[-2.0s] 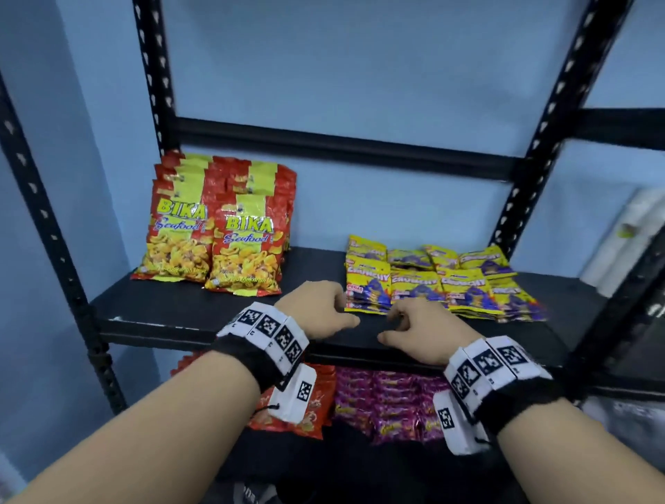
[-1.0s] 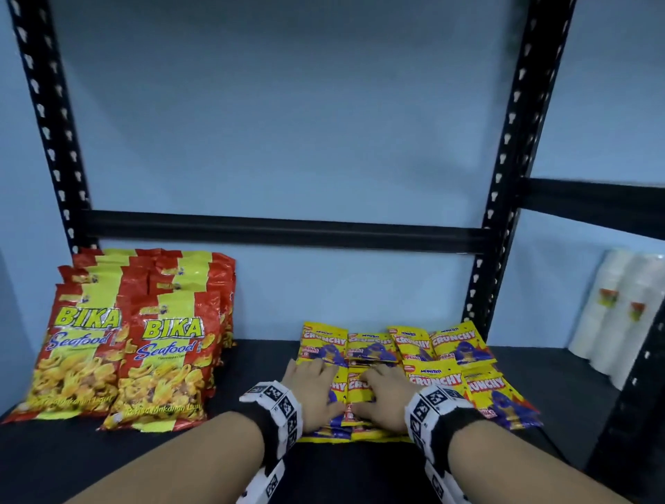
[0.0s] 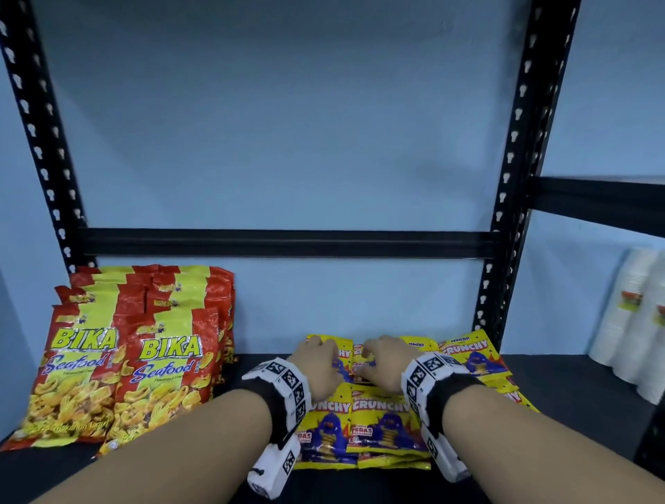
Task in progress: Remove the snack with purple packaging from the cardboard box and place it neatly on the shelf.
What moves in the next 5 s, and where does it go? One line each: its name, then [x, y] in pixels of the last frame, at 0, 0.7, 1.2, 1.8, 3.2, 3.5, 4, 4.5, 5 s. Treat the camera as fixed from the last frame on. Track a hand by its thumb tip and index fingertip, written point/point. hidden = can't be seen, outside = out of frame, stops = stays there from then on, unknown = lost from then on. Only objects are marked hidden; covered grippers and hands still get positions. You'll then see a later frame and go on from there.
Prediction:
stack of yellow and purple Crunchy packets: [324, 424] [324, 424] [324, 424] [324, 424] [324, 424] [324, 424] [325, 426] [323, 423] [312, 373]
stack of yellow and purple Crunchy packets: [511, 395] [511, 395] [511, 395] [511, 395] [464, 420] [519, 417] stops
left hand: [337, 373]/[335, 354] [345, 363]/[337, 349] [392, 366]/[388, 351] [395, 370]/[387, 354] [455, 413]/[447, 379] [354, 374]/[343, 358] [320, 419]/[303, 426] [328, 426]/[310, 424] [318, 374]/[299, 370]
right hand: [358, 367]/[366, 355] [361, 374]/[351, 346] [414, 368]/[404, 344] [444, 357]/[446, 348] [486, 393]/[474, 371] [389, 390]/[393, 384] [349, 438]/[343, 415] [348, 441]/[335, 407] [348, 399]/[353, 376]

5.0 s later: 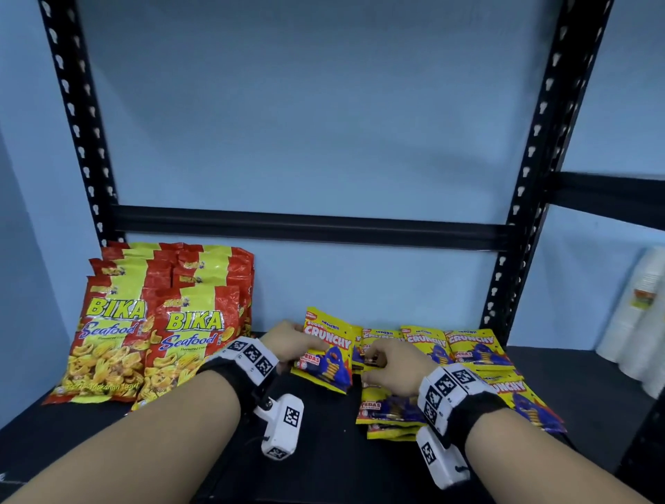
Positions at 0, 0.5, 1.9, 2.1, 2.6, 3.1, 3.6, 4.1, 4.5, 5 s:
stack of yellow and purple Crunchy packets: [327, 350] [339, 332] stops
stack of yellow and purple Crunchy packets: [390, 401] [390, 401] [385, 398] [384, 398] [375, 386] [380, 346] [389, 325] [392, 331] stops
stack of yellow and purple Crunchy packets: [464, 382] [464, 382] [464, 382] [464, 382] [464, 382] [464, 382] [464, 382] [464, 382] [464, 382] [483, 369]
left hand: [333, 351]/[314, 348] [347, 329]/[316, 333] [378, 407]/[359, 401] [377, 401]/[366, 400] [375, 412]/[366, 392] [379, 375]/[385, 349] [387, 329]/[371, 325] [383, 362]/[369, 317] [380, 358]/[377, 331] [430, 371]/[414, 368]
right hand: [361, 375]/[365, 356] [372, 385]/[377, 362] [390, 404]/[408, 398] [392, 404]/[408, 396] [376, 399]/[393, 376] [382, 349]/[409, 333] [393, 330]/[411, 338] [391, 337]/[417, 334] [396, 341]/[420, 342] [449, 372]/[465, 367]

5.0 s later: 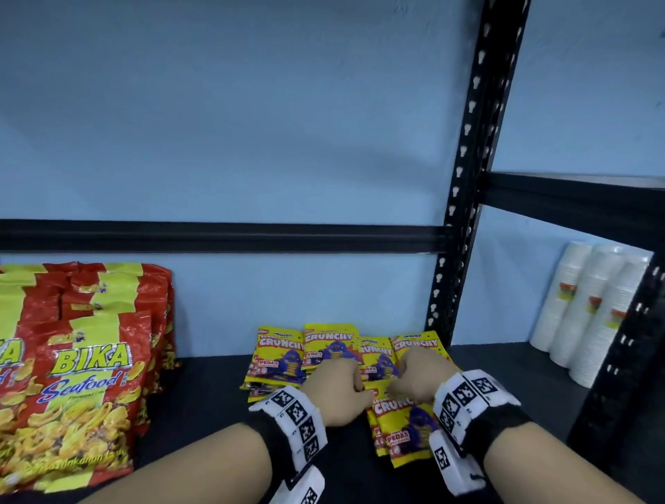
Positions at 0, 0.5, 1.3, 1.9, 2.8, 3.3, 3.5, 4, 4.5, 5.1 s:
stack of yellow and purple Crunchy packets: [403, 421] [399, 425] [400, 416] [396, 345] [383, 342] stops
stack of yellow and purple Crunchy packets: [461, 420] [461, 420] [461, 420] [461, 420] [461, 420] [461, 420] [461, 420] [438, 428] [452, 408] [430, 342]
left hand: [371, 388]/[355, 386] [388, 410]/[368, 413] [382, 402]/[360, 376] [367, 337]/[351, 325] [356, 366]/[354, 345] [394, 375]/[390, 372] [418, 410]/[404, 408] [423, 425]/[410, 419] [418, 381]/[413, 370] [387, 377]/[386, 346]
right hand: [392, 386]/[408, 380] [393, 414]/[402, 401] [388, 416]/[409, 406] [391, 337]/[408, 353] [384, 335]/[410, 328] [430, 345]/[436, 336] [445, 382]/[459, 374] [423, 412]/[448, 412] [448, 389]/[461, 380] [443, 324]/[445, 305]

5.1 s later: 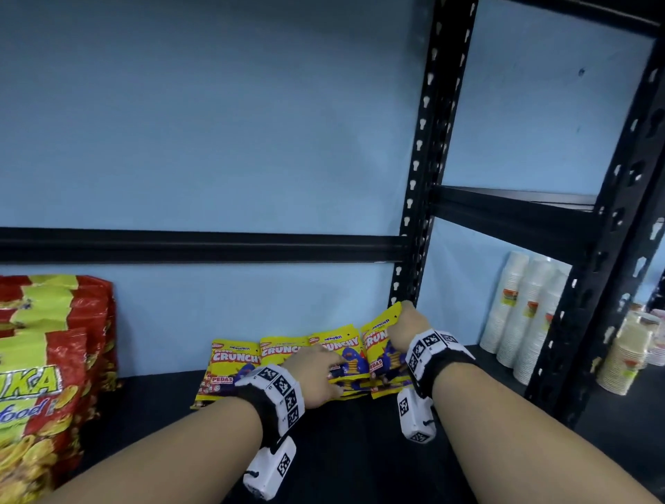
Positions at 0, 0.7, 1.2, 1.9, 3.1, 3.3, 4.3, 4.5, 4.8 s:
left hand: [344, 387]/[344, 355] [332, 379]/[335, 353] [336, 370]/[332, 348] [232, 368]/[213, 369] [222, 371]/[220, 389] [230, 367]/[222, 376] [286, 379]/[285, 352] stops
right hand: [399, 331]/[402, 312] [356, 337]/[384, 344] [358, 341]/[375, 346] [279, 365]/[283, 348] [263, 358]/[267, 341] [274, 372]/[281, 359] [326, 351]/[336, 334] [345, 348]/[367, 344] [342, 347]/[362, 339]

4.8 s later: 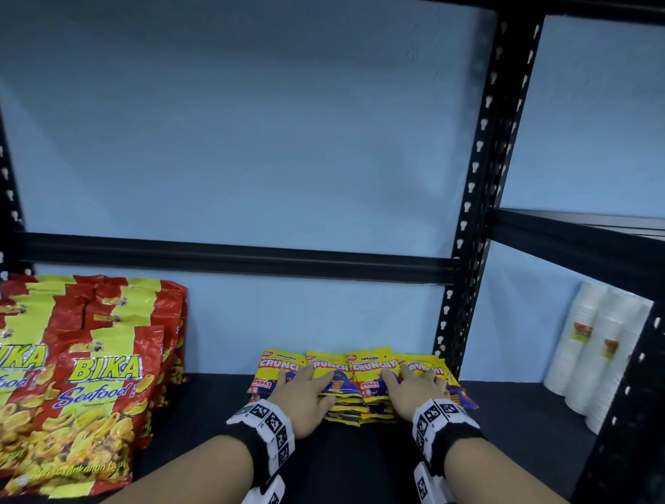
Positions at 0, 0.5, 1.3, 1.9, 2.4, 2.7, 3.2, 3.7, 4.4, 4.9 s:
red and yellow BIKA Seafood bag: [17, 391] [17, 391] [17, 391] [17, 391] [17, 391] [17, 391] [17, 391] [17, 391] [5, 391] [44, 385]
red and yellow BIKA Seafood bag: [96, 405] [96, 405] [96, 405] [96, 405] [96, 405] [96, 405] [96, 405] [96, 405] [97, 405] [127, 397]
left hand: [333, 395]/[331, 367] [375, 409]/[371, 372] [397, 453]/[387, 422] [400, 457]/[380, 435] [401, 453]/[385, 416] [402, 461]/[384, 438] [341, 428]/[334, 414] [151, 450]/[149, 436] outside [5, 457]/[48, 361]
right hand: [386, 368]/[408, 363] [414, 368]/[445, 371] [449, 420]/[450, 422] [444, 407]/[450, 417] [435, 382]/[431, 399] [424, 419]/[433, 422] [363, 423]/[380, 432] [184, 456]/[214, 445] outside/[81, 404] [62, 477]/[95, 378]

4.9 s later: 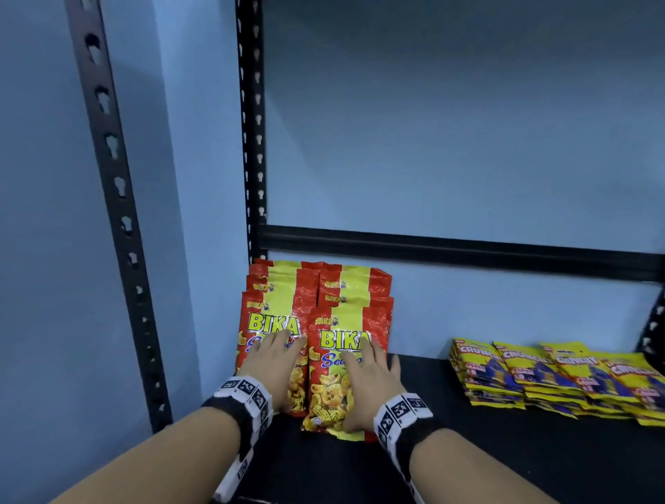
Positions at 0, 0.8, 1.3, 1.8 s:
red and yellow BIKA Seafood bag: [344, 368] [347, 355] stops
left hand: [290, 405]/[302, 332] [304, 395]/[311, 322] [296, 380]/[254, 301] [303, 377]/[245, 311]
right hand: [344, 426]/[344, 349] [341, 402]/[345, 316] [327, 395]/[374, 311] [323, 390]/[386, 313]

